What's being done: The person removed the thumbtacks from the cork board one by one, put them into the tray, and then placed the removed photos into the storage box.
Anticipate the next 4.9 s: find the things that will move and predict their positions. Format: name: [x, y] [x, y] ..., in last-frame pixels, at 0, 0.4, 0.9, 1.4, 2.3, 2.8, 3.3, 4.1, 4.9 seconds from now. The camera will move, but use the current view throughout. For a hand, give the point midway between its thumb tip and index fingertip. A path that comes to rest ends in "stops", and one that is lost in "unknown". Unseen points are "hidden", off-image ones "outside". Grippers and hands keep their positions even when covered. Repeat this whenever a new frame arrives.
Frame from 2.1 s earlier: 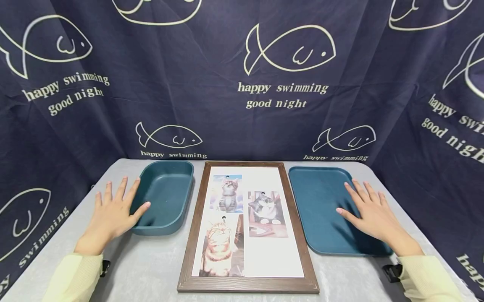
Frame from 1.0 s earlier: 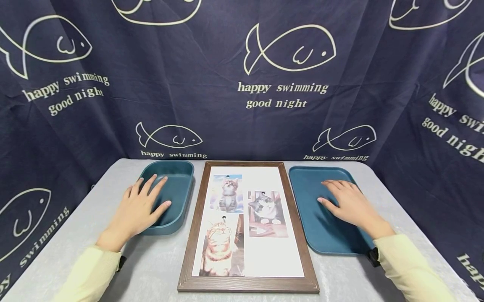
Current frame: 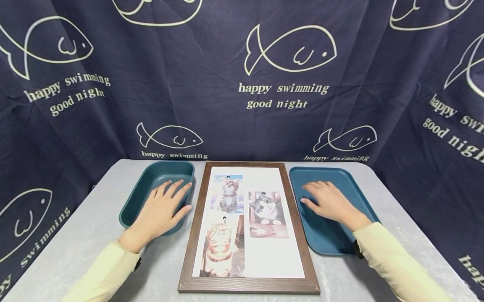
left hand: [194, 196] [205, 199] [216, 205] [230, 211] [247, 213] [254, 211] [257, 213] [259, 218] [259, 219]
right hand: [307, 194] [299, 195] [290, 195] [282, 197] [271, 197] [267, 198] [267, 197] stops

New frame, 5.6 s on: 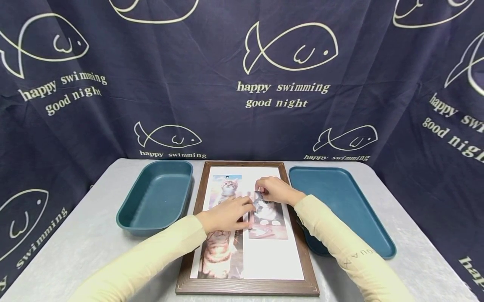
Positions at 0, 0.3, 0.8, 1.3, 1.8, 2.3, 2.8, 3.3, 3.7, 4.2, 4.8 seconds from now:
small metal thumbtack: hidden hidden hidden [262, 188] [265, 186] [273, 184] [285, 183] [296, 183] [302, 184] [305, 187] [305, 188]
right hand: [265, 194] [265, 194] [265, 193] [266, 192] [269, 188] [276, 187] [288, 186] [300, 185] [306, 187] [309, 189] [310, 189]

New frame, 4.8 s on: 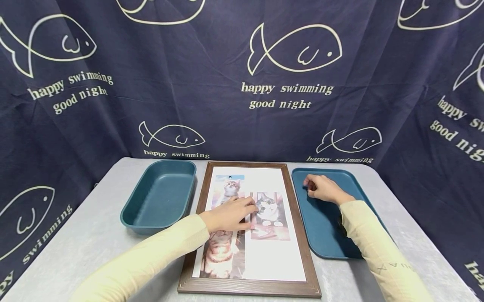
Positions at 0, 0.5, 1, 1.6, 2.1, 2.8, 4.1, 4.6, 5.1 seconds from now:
right hand: [313, 190] [309, 187] [300, 188] [291, 191] [284, 195] stops

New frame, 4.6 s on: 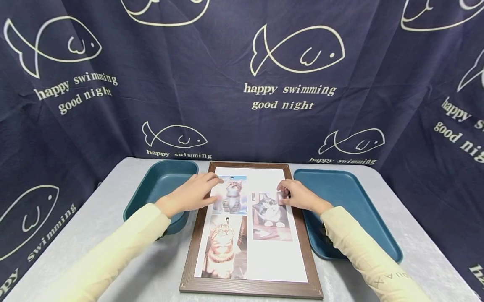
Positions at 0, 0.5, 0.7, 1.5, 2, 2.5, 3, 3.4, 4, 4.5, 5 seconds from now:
photo of a gray-and-white cat on pink furniture: [271, 216] [271, 216] [271, 216] [271, 215] [270, 214] [270, 214] [270, 212] [270, 210] [272, 206] [268, 202] [259, 201]
left hand: [226, 191] [201, 182] [193, 180] [162, 174] [150, 176] [145, 182] stops
right hand: [283, 198] [283, 198] [283, 198] [283, 198] [284, 196] [285, 194] [285, 191] [284, 190] [284, 184] [280, 180] [271, 178]

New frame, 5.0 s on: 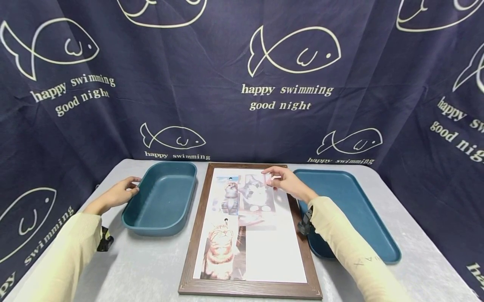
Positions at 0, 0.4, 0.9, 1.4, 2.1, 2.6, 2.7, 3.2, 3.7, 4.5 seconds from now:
photo of a gray-and-white cat on pink furniture: [257, 201] [244, 201] [227, 200] [212, 197] [191, 194] [179, 196] [177, 197] [176, 201] stops
right hand: [269, 178] [257, 178] [241, 178] [227, 175] [209, 173] [198, 175] [197, 175] [194, 177] stops

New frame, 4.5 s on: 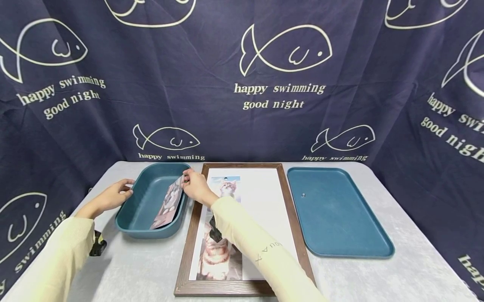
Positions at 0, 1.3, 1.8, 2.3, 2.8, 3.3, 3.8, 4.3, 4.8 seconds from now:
left hand: [137, 189] [137, 189] [136, 189] [136, 184] [141, 179] [155, 176] [178, 178] [195, 185] [206, 192]
right hand: [187, 179] [185, 184] [197, 182] [214, 182] [228, 181] [234, 179] [235, 179] [232, 180] [230, 179]

